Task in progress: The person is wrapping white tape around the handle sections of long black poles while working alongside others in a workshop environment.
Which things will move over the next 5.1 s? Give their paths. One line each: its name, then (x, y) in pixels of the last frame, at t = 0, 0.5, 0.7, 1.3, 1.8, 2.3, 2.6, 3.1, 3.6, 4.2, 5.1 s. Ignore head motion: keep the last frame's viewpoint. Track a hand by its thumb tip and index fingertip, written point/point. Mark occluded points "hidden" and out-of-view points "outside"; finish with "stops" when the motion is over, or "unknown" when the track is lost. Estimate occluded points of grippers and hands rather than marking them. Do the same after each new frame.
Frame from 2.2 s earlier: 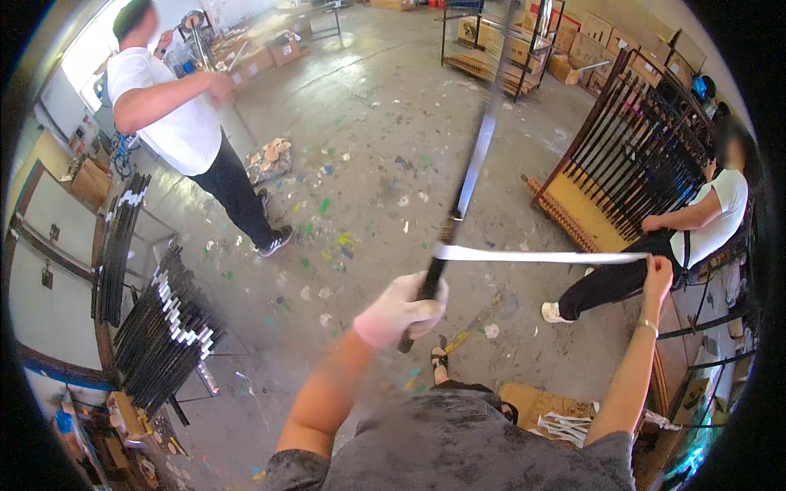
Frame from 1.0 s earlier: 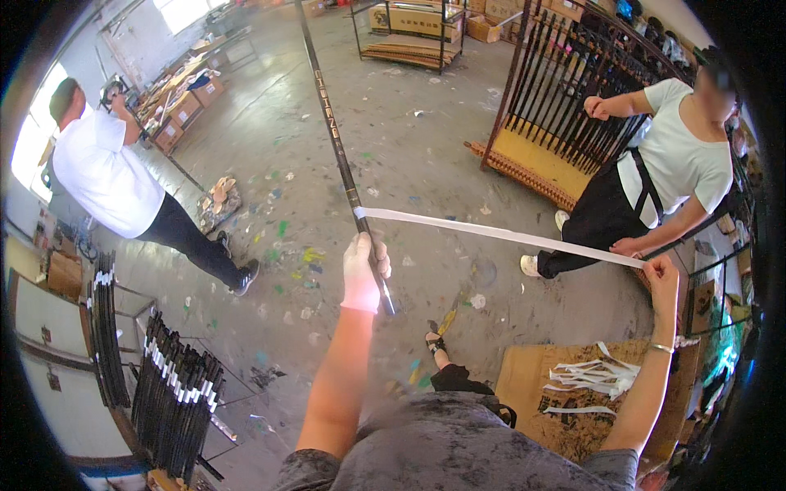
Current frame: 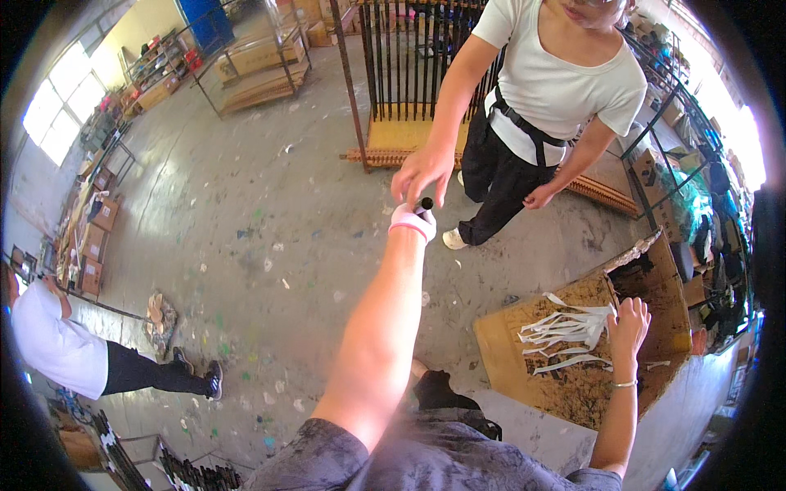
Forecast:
long black pole: (421, 207) (357, 135) (357, 135) hidden hidden hidden hidden hidden hidden hidden hidden
long black pole: hidden hidden hidden hidden hidden (61, 333) (61, 333) (61, 333) (61, 333) (146, 272) (145, 271)
white tape strip: hidden hidden hidden hidden hidden hidden (87, 354) (87, 354) (87, 354) (135, 362) (196, 345)
left hand: (409, 204)/(412, 202) (403, 181)/(418, 186) (419, 296)/(416, 294) (294, 408)/(306, 405) (307, 426)/(312, 424) (328, 435)/(328, 431) (329, 432)/(327, 429) (330, 434)/(331, 431) (302, 426)/(297, 422) (141, 405)/(120, 398) (227, 399)/(236, 385)
right hand: (615, 317)/(624, 311) (609, 304)/(617, 285) (493, 316)/(494, 275) (291, 423)/(268, 400) (371, 342)/(365, 319) (463, 345)/(468, 347) (412, 319)/(413, 319) (456, 345)/(458, 344) (434, 328)/(436, 330) (457, 335)/(456, 333) (233, 371)/(217, 362)

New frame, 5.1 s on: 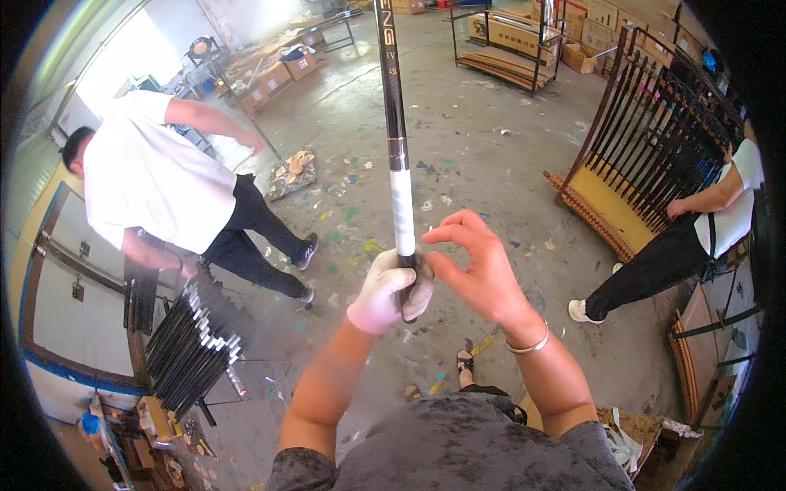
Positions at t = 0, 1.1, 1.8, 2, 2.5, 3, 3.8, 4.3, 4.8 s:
long black pole: (395, 123) (408, 126) (412, 132) (429, 128) (442, 144) (410, 143) (404, 144) (397, 244) (586, 259)
white tape strip: (403, 212) (414, 219) (420, 225) (433, 225) (544, 271) (551, 251) (555, 260) (557, 359) (618, 426)
left hand: (409, 274)/(424, 270) (426, 280)/(431, 277) (439, 284)/(440, 270) (449, 283)/(449, 269) (419, 311)/(414, 313) (408, 261)/(421, 266) (419, 245)/(421, 250) (420, 263)/(421, 271) (581, 253)/(582, 253)
right hand: (441, 258)/(435, 241) (456, 260)/(453, 249) (446, 282)/(450, 273) (455, 290)/(463, 260) (660, 246)/(663, 253) (678, 287)/(680, 293) (689, 316)/(691, 323) (638, 394)/(641, 400) (627, 464)/(632, 468)

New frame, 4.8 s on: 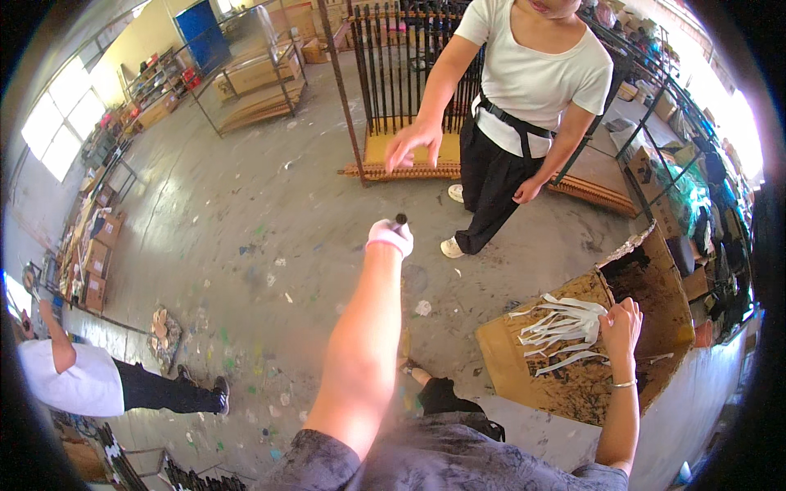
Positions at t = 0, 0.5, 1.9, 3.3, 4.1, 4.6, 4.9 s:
long black pole: (399, 222) (416, 168) hidden hidden hidden hidden hidden
left hand: (390, 222)/(389, 222) (401, 179)/(413, 175) (350, 486)/(353, 483) (368, 468)/(371, 468) (365, 465)/(368, 464) (317, 448)/(311, 449) (216, 433)/(192, 432)
right hand: (604, 321)/(612, 320) (607, 321)/(619, 309) (403, 334)/(408, 330) (457, 341)/(461, 343) (452, 339)/(457, 341) (449, 335)/(455, 339) (450, 331)/(455, 333)

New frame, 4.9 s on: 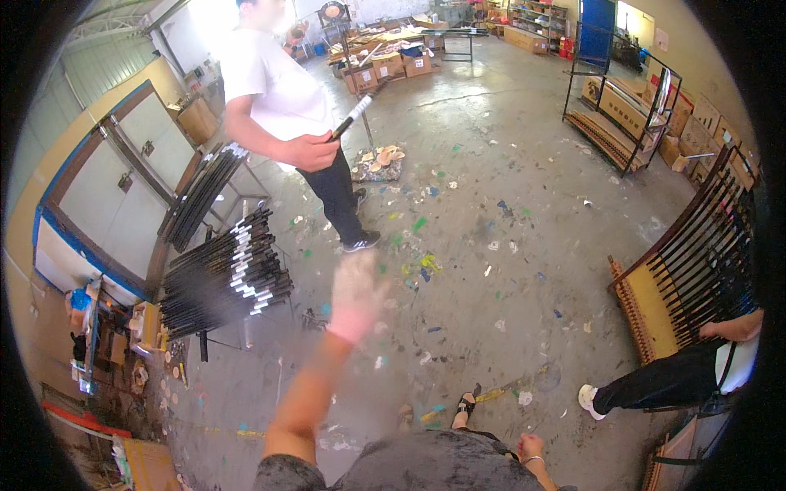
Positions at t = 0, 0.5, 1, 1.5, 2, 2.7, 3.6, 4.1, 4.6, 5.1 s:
long black pole: (372, 95) (472, 130) (504, 155) (528, 182) (524, 179) (513, 207) (546, 198) (549, 198) (515, 239) (556, 342)
white tape strip: (360, 108) (374, 163) (488, 214) (506, 259) (505, 258) (577, 306) (606, 338) (611, 355) outside outside
left hand: (385, 282)/(373, 256) (352, 180)/(345, 173) (472, 254)/(476, 268) (492, 310)/(497, 311) (502, 307)/(501, 301) (468, 344)/(469, 336) (512, 290)/(518, 297) (525, 290)/(520, 291) (512, 300)/(506, 305) (566, 322)/(562, 333)
right hand: (521, 435)/(519, 439) (525, 437)/(524, 441) (521, 301)/(524, 287) (508, 301)/(510, 293) (511, 316)/(520, 312) (683, 334)/(682, 341) (691, 423)/(688, 433) (681, 450)/(677, 459) outside (558, 431)/(578, 425)

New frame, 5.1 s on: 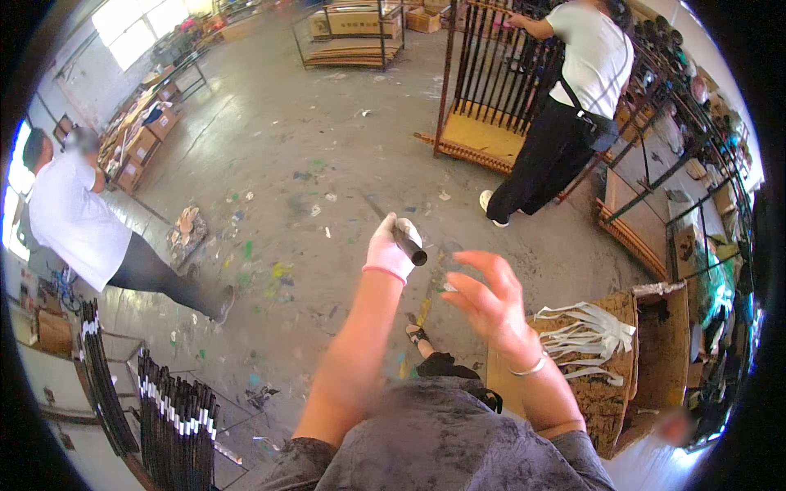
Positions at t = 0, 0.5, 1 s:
long black pole: (395, 233) (427, 195) (499, 149)
left hand: (391, 211)/(394, 222) (404, 214)/(428, 225) (331, 284)/(355, 285)
right hand: (461, 294)/(466, 276) (456, 197)/(459, 188) (541, 82)/(547, 78)

